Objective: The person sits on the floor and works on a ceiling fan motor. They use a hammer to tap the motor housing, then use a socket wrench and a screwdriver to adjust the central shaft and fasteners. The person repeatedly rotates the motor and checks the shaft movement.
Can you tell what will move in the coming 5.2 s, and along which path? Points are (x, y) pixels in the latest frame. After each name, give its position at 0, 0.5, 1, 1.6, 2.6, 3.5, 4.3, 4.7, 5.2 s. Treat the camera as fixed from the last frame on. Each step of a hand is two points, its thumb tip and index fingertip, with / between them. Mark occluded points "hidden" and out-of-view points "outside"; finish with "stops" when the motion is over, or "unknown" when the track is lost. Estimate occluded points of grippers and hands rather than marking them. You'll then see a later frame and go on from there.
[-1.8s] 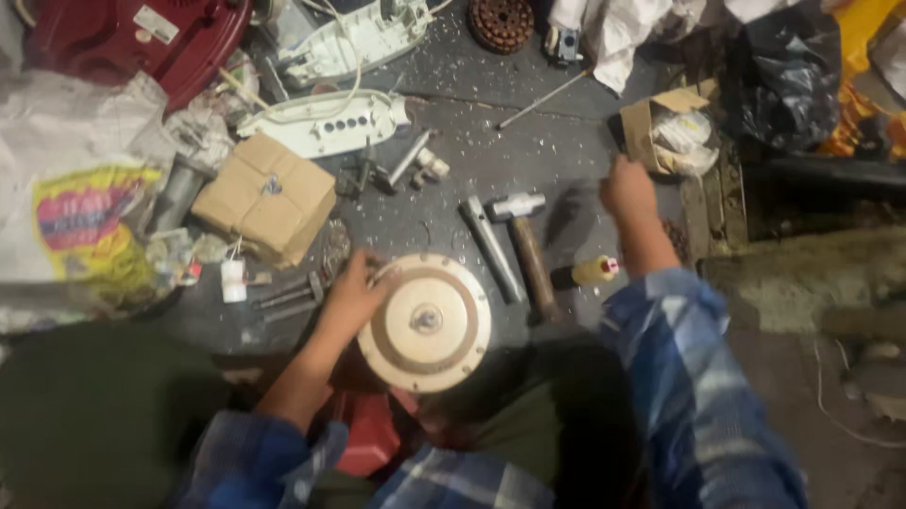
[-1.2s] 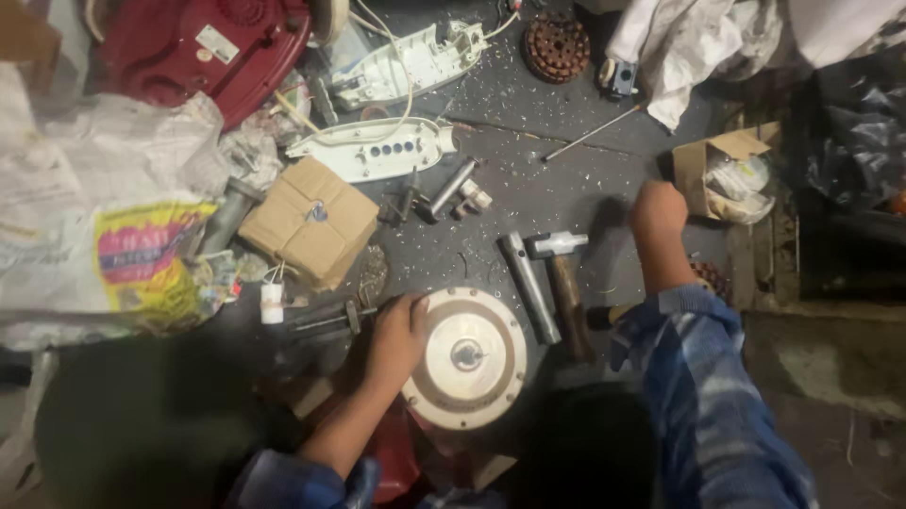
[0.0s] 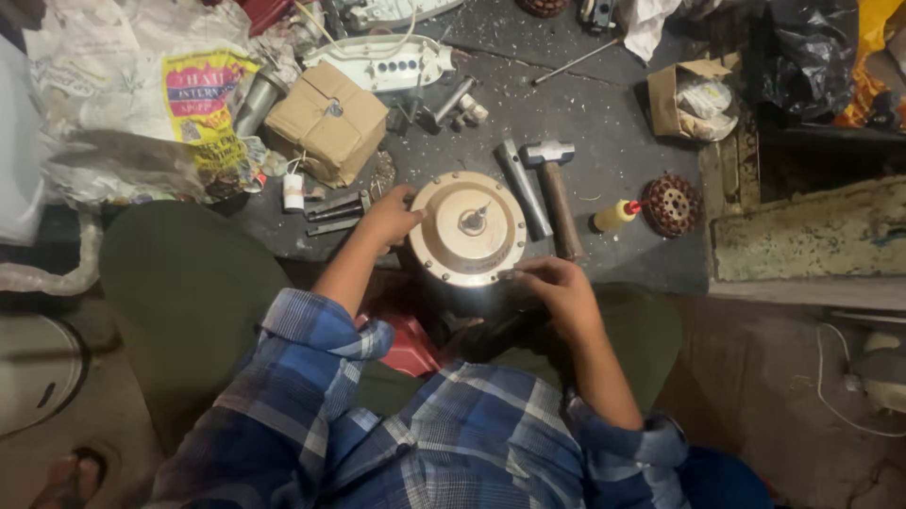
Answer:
right hand: (523, 279)/(520, 271) (507, 285)/(507, 274) (505, 280)/(500, 276) (511, 286)/(505, 277) (541, 277)/(541, 263) (515, 291)/(511, 273) (507, 295)/(499, 285) (508, 288)/(509, 274) (509, 260)/(523, 259)

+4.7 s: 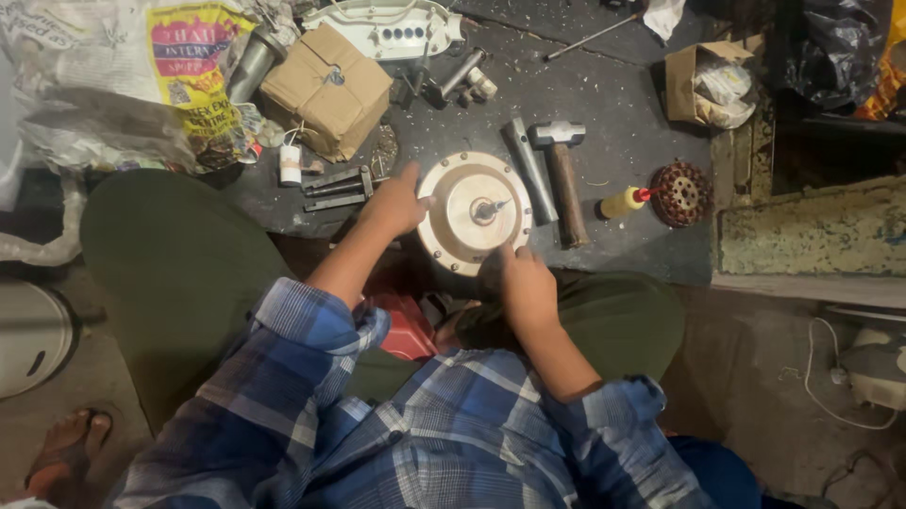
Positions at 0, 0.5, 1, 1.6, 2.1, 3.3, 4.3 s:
tubular steel socket wrench: (529, 171) (529, 171) (529, 171) (529, 171) (529, 171) (529, 171) (560, 165)
left hand: (433, 201)/(415, 170) (432, 204)/(410, 186) (432, 202)/(415, 175) (435, 202)/(414, 170) (434, 202)/(414, 176) (436, 203)/(413, 174) (483, 209)/(487, 184)
right hand: (507, 272)/(508, 258) (509, 244)/(523, 243) (519, 251)/(516, 239) (524, 248)/(520, 242) (518, 257)/(509, 249) (524, 258)/(520, 250) (574, 178)/(595, 155)

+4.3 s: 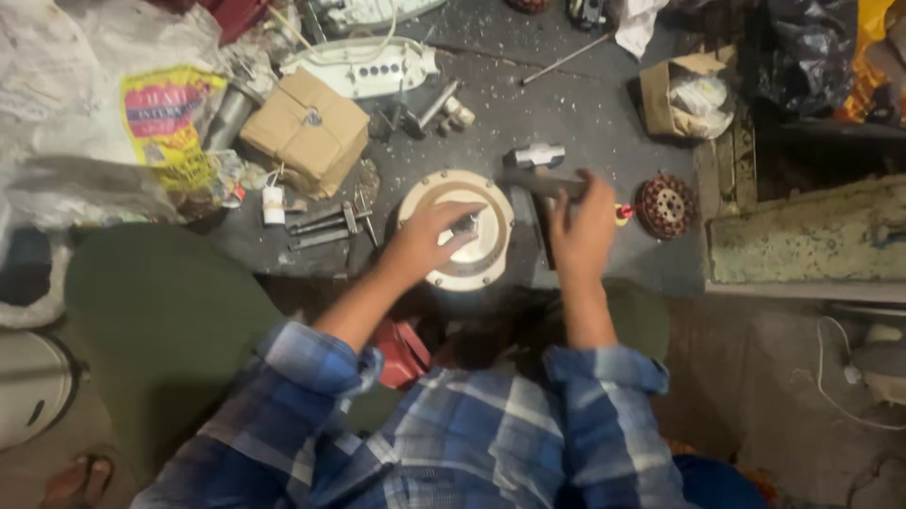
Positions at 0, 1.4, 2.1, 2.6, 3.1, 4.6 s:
wooden-handled hammer: (545, 198) (549, 200) (647, 249) (588, 246) (570, 252) (552, 214)
tubular steel socket wrench: (545, 184) (507, 204) (503, 207) (504, 214) (497, 213) (512, 201)
left hand: (472, 233)/(474, 208) (527, 217)/(509, 189) (526, 217)/(509, 208) (528, 222)/(517, 204) (523, 224)/(514, 212) (531, 212)/(517, 189)
right hand: (561, 195)/(580, 172) (535, 214)/(557, 200) (620, 268)/(629, 209) (567, 268)/(579, 237) (551, 269)/(563, 212) (501, 288)/(492, 269)

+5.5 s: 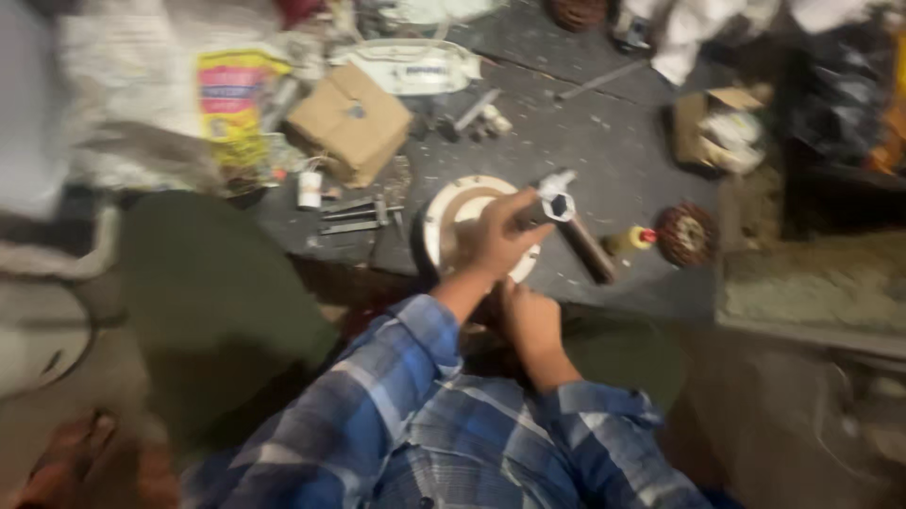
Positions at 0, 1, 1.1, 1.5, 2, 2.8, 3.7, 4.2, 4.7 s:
tubular steel socket wrench: (541, 212) (537, 206) (542, 186) (441, 114) (437, 160) stops
left hand: (551, 223)/(538, 193) (554, 212)/(540, 177) (559, 201)/(550, 166) (439, 136)/(427, 82) (422, 252)/(416, 228) (416, 224)/(412, 211) (421, 209)/(414, 193) (430, 197)/(430, 183) (429, 202)/(437, 199)
right hand: (500, 304)/(513, 293) (499, 285)/(506, 278) (497, 283)/(507, 281) (509, 288)/(508, 273) (511, 278)/(511, 268) (496, 275)/(490, 256) (485, 288)/(484, 273) (460, 304)/(455, 280) (522, 221)/(516, 211)

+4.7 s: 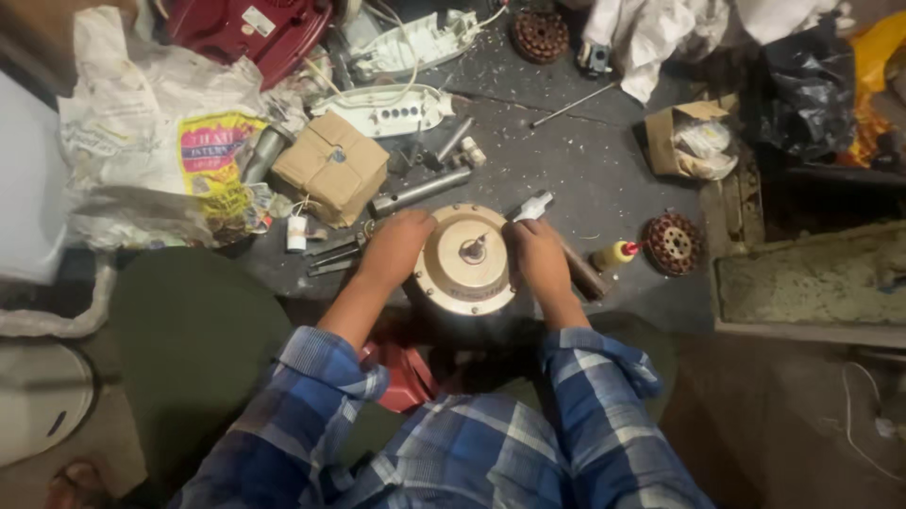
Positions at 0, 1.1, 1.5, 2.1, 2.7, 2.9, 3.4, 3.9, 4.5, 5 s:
left hand: (421, 234)/(429, 231) (417, 238)/(431, 228) (447, 245)/(455, 224) (474, 256)/(481, 244) (463, 253)/(482, 240) (469, 255)/(483, 243) (462, 250)/(484, 239) (483, 259)/(477, 246) (484, 257)/(478, 242) (481, 254)/(491, 244)
right hand: (514, 244)/(507, 234) (511, 241)/(512, 230) (512, 235)/(523, 221) (507, 233)/(515, 230) (516, 242)/(515, 229) (520, 241)/(518, 226) (513, 240)/(512, 229) (507, 236)/(516, 232) (476, 316)/(476, 303) (493, 302)/(493, 294)

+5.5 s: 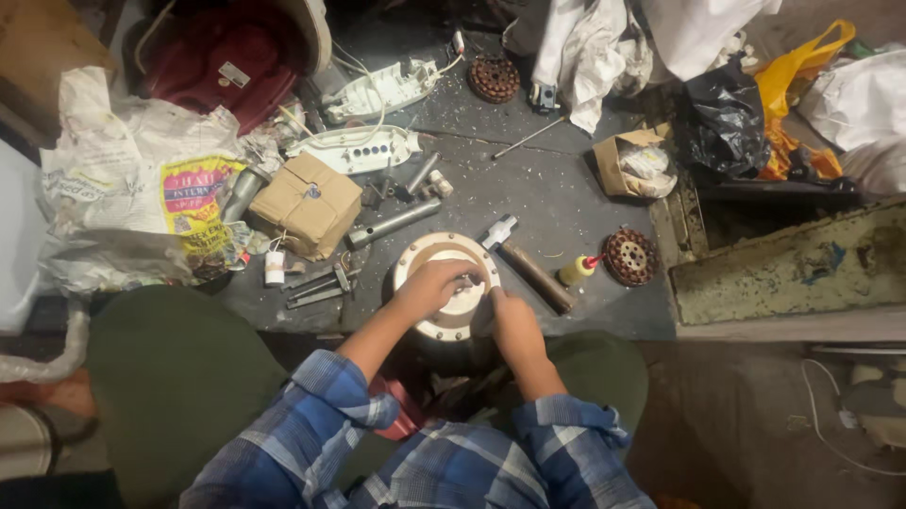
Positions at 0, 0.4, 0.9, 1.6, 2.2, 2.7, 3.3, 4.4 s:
left hand: (461, 285)/(481, 271) (466, 287)/(472, 270) (430, 279)/(454, 266) (451, 279)/(445, 265) (453, 281)/(447, 267) (450, 280)/(447, 262) (449, 283)/(446, 267) outside
right hand: (499, 311)/(495, 300) (497, 287)/(497, 281) (487, 289)/(492, 283) (443, 333)/(439, 329) (444, 341)/(434, 331) (449, 330)/(451, 326) stops

